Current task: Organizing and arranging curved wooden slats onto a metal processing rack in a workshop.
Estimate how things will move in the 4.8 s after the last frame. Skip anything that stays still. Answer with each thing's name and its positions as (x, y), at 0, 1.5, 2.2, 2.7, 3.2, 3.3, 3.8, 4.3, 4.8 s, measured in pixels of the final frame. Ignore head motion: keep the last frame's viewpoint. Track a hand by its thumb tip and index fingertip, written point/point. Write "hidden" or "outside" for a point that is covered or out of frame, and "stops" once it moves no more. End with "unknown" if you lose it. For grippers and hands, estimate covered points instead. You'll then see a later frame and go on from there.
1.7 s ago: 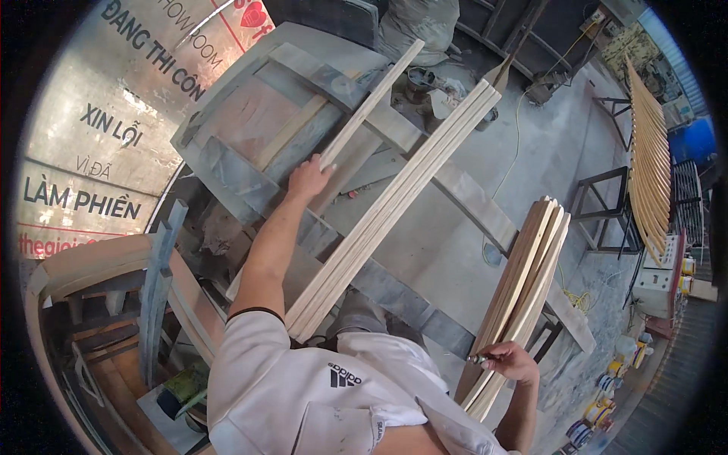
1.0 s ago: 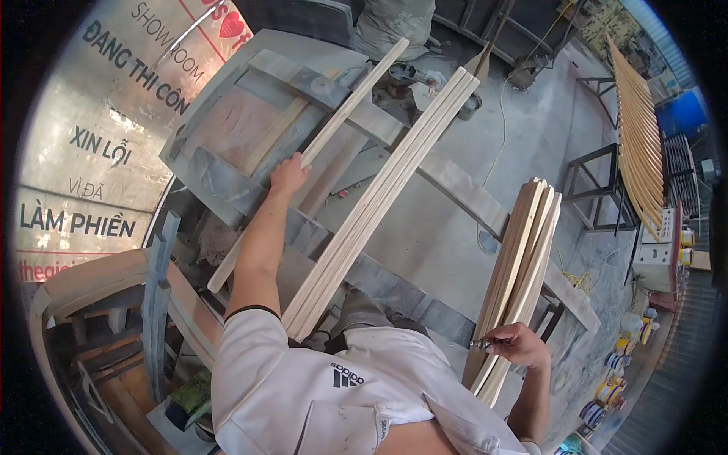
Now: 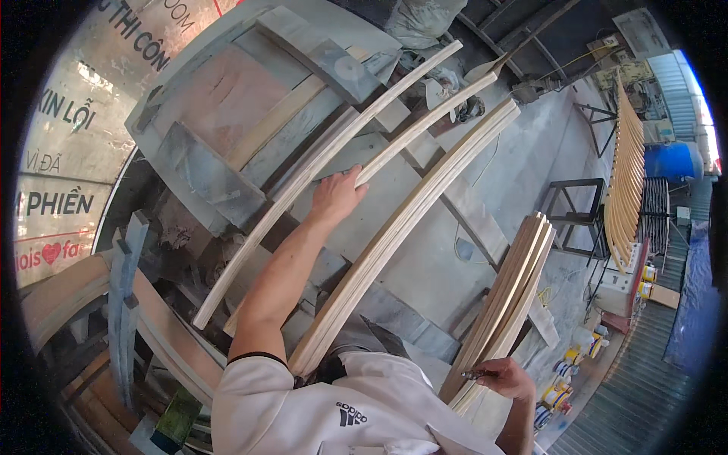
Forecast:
curved wooden slat: (355, 180) (335, 178) (316, 190) (316, 190) (316, 190) (316, 190) (337, 173) stops
curved wooden slat with holes: (389, 232) (389, 232) (381, 205) (369, 201) (352, 219) (356, 219) (408, 251) stops
left hand: (364, 187)/(354, 170) (351, 183)/(341, 163) (375, 203)/(361, 187) (363, 196)/(353, 179) (365, 201)/(357, 183) (368, 201)/(361, 184) (345, 184)/(347, 162) (343, 180)/(332, 161) (345, 189)/(336, 165)

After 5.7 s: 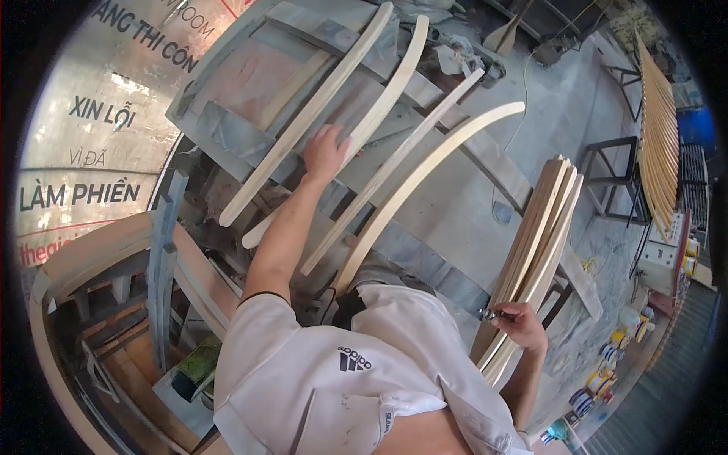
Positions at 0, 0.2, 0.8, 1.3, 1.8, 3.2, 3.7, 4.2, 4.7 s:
curved wooden slat: (305, 119) (299, 115) (321, 121) (324, 123) (327, 112) (316, 109) stops
curved wooden slat: (347, 148) (355, 137) (355, 137) (356, 140) (350, 137) (342, 128) stops
small metal tool: (489, 314) (491, 313) (491, 313) (509, 364) (496, 340) (513, 359) (518, 354) (522, 351) (517, 354)
left hand: (345, 138)/(335, 125) (310, 124)/(294, 110) (329, 137)/(319, 115) (350, 157)/(335, 147) (349, 154)/(336, 130) (453, 271)/(432, 251) (453, 273)/(432, 253) (448, 276)/(427, 257) (445, 274)/(424, 254)
right hand: (493, 324)/(493, 315) (495, 322)/(494, 314) (493, 324)/(493, 317) (514, 371)/(507, 363) (494, 348)/(498, 345) (513, 363)/(514, 361) (518, 358)/(517, 356) (522, 355)/(521, 353) (516, 360)/(517, 358)

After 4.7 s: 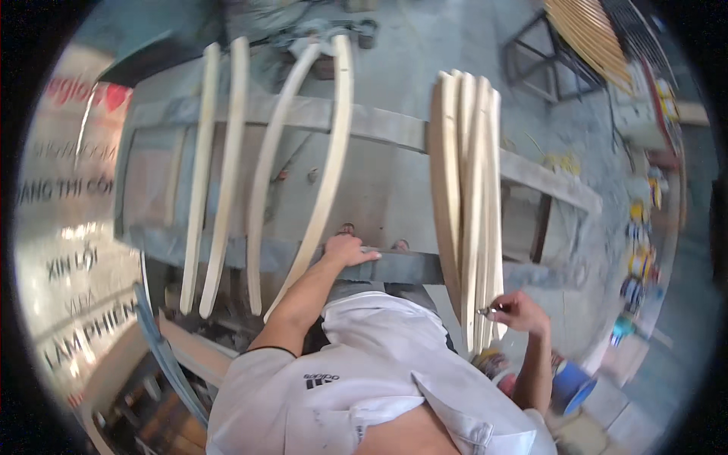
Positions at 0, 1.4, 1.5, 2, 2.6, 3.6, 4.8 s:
small metal tool: (488, 311) hidden hidden hidden (484, 322) (426, 285) (267, 166)
left hand: (377, 259)/(354, 247) (360, 132)/(361, 128) (362, 133)/(362, 128) (365, 125)/(364, 120) (387, 161)/(379, 153) (238, 209)/(223, 197) (236, 203)/(222, 196)
right hand: (489, 318)/(491, 314) (467, 349)/(467, 348) (467, 348)/(467, 348) (457, 349)/(456, 347) (487, 327)/(486, 324) (428, 294)/(447, 288) (268, 167)/(276, 163)

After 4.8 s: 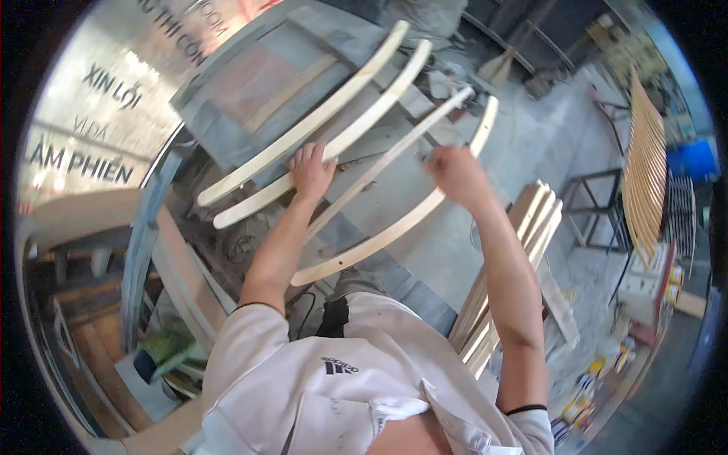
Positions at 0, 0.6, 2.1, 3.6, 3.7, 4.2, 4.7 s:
curved wooden slat with holes: (370, 174) (370, 174) (355, 168) (359, 166) (357, 165) (353, 162) (348, 164)
small metal tool: (429, 162) (468, 193) (474, 193) (461, 213) (459, 213) (463, 223) (460, 228)
left hand: (335, 162)/(327, 147) (363, 192)/(356, 172) (343, 190)/(336, 171) (345, 185)/(337, 162) (346, 190)/(337, 170) (341, 186)/(333, 168) (338, 185)/(331, 168)
right hand: (432, 164)/(436, 166) (470, 201)/(473, 203) (474, 199)/(477, 198) (461, 219)/(464, 216) (461, 220)/(464, 215) (465, 233)/(468, 229) (467, 234)/(469, 231)

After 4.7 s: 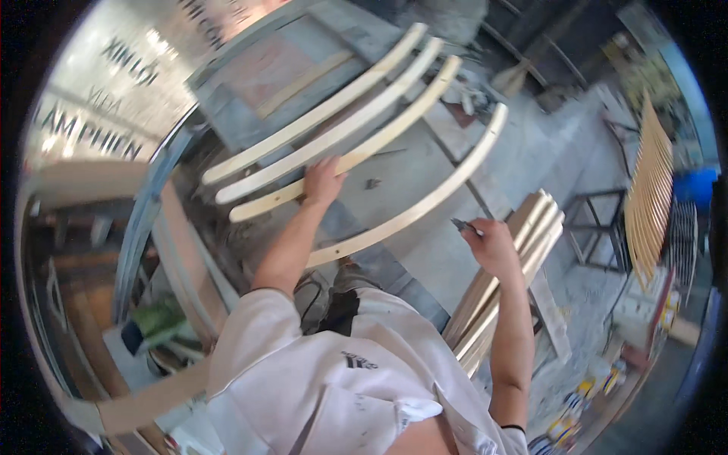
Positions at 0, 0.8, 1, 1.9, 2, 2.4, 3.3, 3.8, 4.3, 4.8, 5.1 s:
curved wooden slat with holes: (423, 206) (405, 193) (397, 180) (383, 182) (380, 185) (384, 179) (391, 173) stops
curved wooden slat: hidden hidden hidden hidden hidden hidden (486, 298) (478, 303) (511, 291) (431, 206) (414, 198)
small metal tool: (463, 225) (483, 328) (494, 306) (467, 212) (456, 210) (453, 116) (491, 370) (506, 354) (536, 335) (503, 351) (492, 357)
left hand: (347, 174)/(341, 157) (387, 215)/(387, 191) (381, 200)/(379, 176) (376, 198)/(376, 176) (375, 199)/(375, 177) (366, 206)/(367, 184) (469, 299)/(465, 286) (484, 306)/(476, 294) (522, 282)/(526, 261) (433, 209)/(436, 188) (417, 199)/(422, 180)
right hand: (469, 232)/(471, 229) (482, 339)/(479, 332) (489, 311)/(489, 307) (467, 217)/(470, 220) (454, 215)/(460, 219) (447, 136)/(444, 133) (495, 370)/(497, 371) (503, 363)/(502, 363) (532, 342)/(533, 342) (501, 356)/(502, 354) (491, 361)/(492, 359)

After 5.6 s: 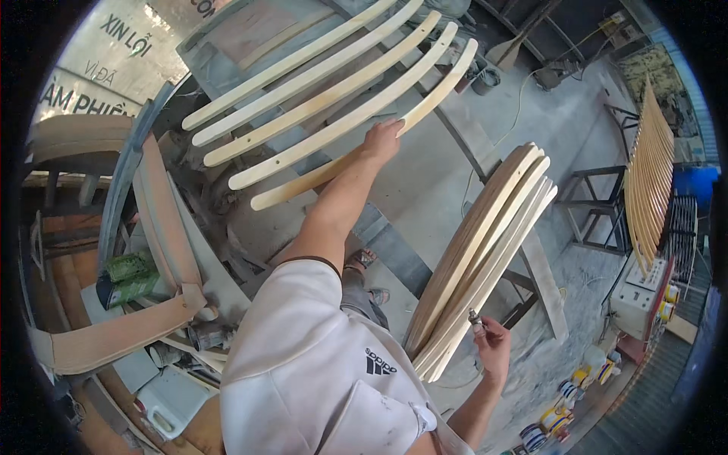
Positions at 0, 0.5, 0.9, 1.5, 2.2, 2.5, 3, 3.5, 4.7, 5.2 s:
curved wooden slat with holes: (474, 245) (474, 245) (463, 258) (454, 239) (497, 230) (449, 192) (409, 158) (398, 175) (419, 174) (419, 174)
curved wooden slat with holes: hidden hidden hidden (463, 241) (463, 241) (463, 241) (463, 241) (463, 241) (458, 246) (436, 221)
small metal tool: (475, 321) (473, 321) (501, 316) (457, 344) (452, 345) (451, 345) (453, 349) (448, 331) (462, 353) (462, 358)
left hand: (396, 138)/(402, 122) (456, 231)/(451, 214) (460, 258)/(451, 231) (439, 214)/(446, 213) (495, 198)/(497, 185) (462, 173)/(460, 155) (422, 152)/(422, 136) (362, 199)/(368, 182) (450, 254)/(439, 233) (442, 202)/(436, 189)
right hand: (476, 324)/(475, 322) (481, 323)/(485, 327) (499, 324)/(501, 324) (457, 348)/(457, 346) (448, 349)/(448, 346) (449, 349)/(449, 347) (451, 353)/(451, 350) (445, 337)/(447, 334) (459, 360)/(459, 361) (460, 365)/(462, 364)

